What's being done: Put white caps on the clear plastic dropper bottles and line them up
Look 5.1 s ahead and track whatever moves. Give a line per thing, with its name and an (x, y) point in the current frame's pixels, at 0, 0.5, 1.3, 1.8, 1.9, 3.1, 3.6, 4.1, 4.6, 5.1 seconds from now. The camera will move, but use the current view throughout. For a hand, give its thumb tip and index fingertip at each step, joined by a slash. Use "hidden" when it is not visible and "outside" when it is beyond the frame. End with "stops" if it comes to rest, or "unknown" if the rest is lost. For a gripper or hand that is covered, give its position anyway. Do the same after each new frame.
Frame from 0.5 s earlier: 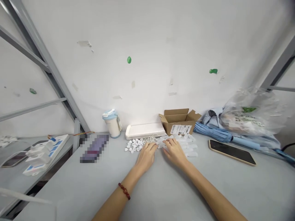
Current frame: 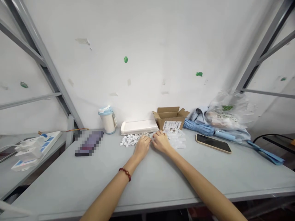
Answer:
clear plastic dropper bottle: (157, 143) (157, 143) (148, 143) (149, 141) (149, 141) (150, 141) (149, 141) (149, 141) (150, 141) (146, 145)
small white dropper tip: hidden (143, 135) (144, 141) (146, 140) (146, 140) (148, 139) (148, 139) (147, 139) hidden hidden
left hand: (150, 141)/(153, 143) (144, 135)/(145, 134) (143, 138)/(142, 137) (144, 140)/(145, 137) (145, 140)/(146, 138) (149, 138)/(150, 141) (149, 138)/(150, 141) (147, 138)/(148, 144) (150, 143)/(152, 138) (149, 150)/(151, 141)
right hand: (155, 139)/(154, 138) (154, 137)/(151, 136) (150, 146)/(151, 146) (152, 143)/(149, 141) (152, 143)/(149, 141) (150, 143)/(148, 139) (150, 142)/(149, 139) (150, 142)/(149, 139) (151, 139)/(152, 138) (147, 143)/(149, 143)

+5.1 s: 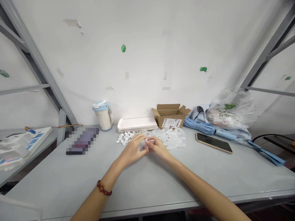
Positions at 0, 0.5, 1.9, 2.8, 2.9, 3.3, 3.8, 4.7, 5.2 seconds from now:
clear plastic dropper bottle: (144, 144) (125, 155) (128, 155) (123, 157) (122, 157) (123, 157) (122, 157) (122, 158) hidden
left hand: (147, 149)/(149, 139) (125, 162)/(127, 149) (128, 161)/(132, 148) (121, 162)/(125, 143) (119, 162)/(125, 142) (121, 164)/(127, 146) (122, 162)/(127, 146) (120, 143)/(123, 142) (144, 139)/(144, 141)
right hand: (145, 141)/(147, 141) (134, 166)/(129, 153) (132, 166)/(129, 151) (132, 175)/(128, 152) (130, 177)/(127, 152) (128, 180)/(125, 153) (128, 180)/(124, 153) (132, 167)/(129, 157) (157, 138)/(153, 136)

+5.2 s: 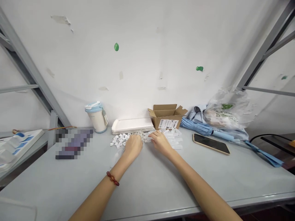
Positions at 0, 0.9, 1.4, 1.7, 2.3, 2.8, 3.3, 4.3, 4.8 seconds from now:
clear plastic dropper bottle: hidden (147, 141) (146, 139) (143, 141) (142, 141) (142, 141) (142, 140) (121, 159) (120, 159)
small white dropper tip: hidden (135, 132) (139, 137) (139, 138) (139, 139) (139, 139) (140, 137) hidden hidden
left hand: (139, 140)/(140, 143) (135, 132)/(136, 134) (136, 139)/(141, 139) (137, 139)/(142, 139) (140, 138)/(141, 140) (140, 140)/(140, 141) (140, 140)/(140, 138) (121, 165)/(124, 151) (119, 166)/(123, 152)
right hand: (153, 139)/(148, 137) (153, 142)/(148, 141) (149, 140)/(144, 136) (147, 143)/(142, 139) (145, 143)/(139, 137) (143, 144)/(138, 138) (141, 141)/(139, 138) (128, 169)/(125, 154) (126, 176)/(122, 157)

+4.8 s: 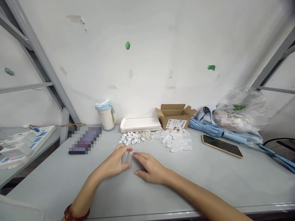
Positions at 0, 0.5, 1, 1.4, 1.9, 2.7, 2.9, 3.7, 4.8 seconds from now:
left hand: (129, 164)/(133, 151) (128, 164)/(133, 150) (124, 165)/(129, 149) (125, 164)/(129, 151) (125, 164)/(128, 151) (126, 164)/(129, 151) (127, 156)/(127, 149) (136, 141)/(138, 143) (144, 132)/(145, 132)
right hand: (136, 175)/(132, 155) (134, 179)/(130, 160) (134, 180)/(131, 159) (133, 180)/(130, 159) (133, 178)/(129, 159) (133, 178)/(130, 159) (133, 178)/(130, 159) (143, 159)/(139, 148) (160, 141)/(153, 138)

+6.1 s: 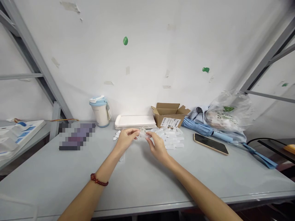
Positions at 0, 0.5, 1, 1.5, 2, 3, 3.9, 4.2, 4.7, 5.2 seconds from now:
clear plastic dropper bottle: (147, 136) (146, 137) (145, 139) (145, 138) (145, 138) (139, 145) (128, 153) (127, 153) stops
left hand: (141, 131)/(142, 132) (142, 133)/(142, 137) (145, 135)/(146, 135) (145, 137)/(147, 137) (143, 135)/(144, 135) (140, 149)/(142, 141) (128, 161)/(130, 148) (129, 157)/(130, 146) (119, 164)/(116, 150) (118, 161)/(117, 149)
right hand: (148, 138)/(144, 133) (146, 140)/(143, 135) (145, 141)/(144, 133) (145, 141)/(144, 134) (145, 138)/(143, 136) (140, 145)/(137, 145) (133, 160)/(129, 157) (132, 162)/(129, 157) stops

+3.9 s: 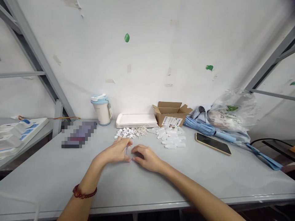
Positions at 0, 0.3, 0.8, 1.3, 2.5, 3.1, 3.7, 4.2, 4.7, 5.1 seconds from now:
clear plastic dropper bottle: hidden hidden hidden hidden hidden hidden (159, 133) (154, 133) (145, 139) (145, 140)
left hand: (129, 159)/(132, 147) (130, 155)/(131, 144) (120, 162)/(117, 148) (119, 159)/(118, 148) (125, 135)/(121, 136) (134, 134)/(141, 132) (135, 132)/(142, 127) (131, 130)/(138, 121) (135, 132)/(141, 128) (142, 136)/(147, 137)
right hand: (134, 159)/(131, 155) (133, 161)/(130, 156) (132, 162)/(130, 156) (132, 162)/(129, 156) (140, 149)/(137, 147) (163, 136)/(158, 132) (161, 137)/(157, 136) (156, 136)/(152, 133) (145, 140)/(145, 138) (143, 142)/(142, 140)

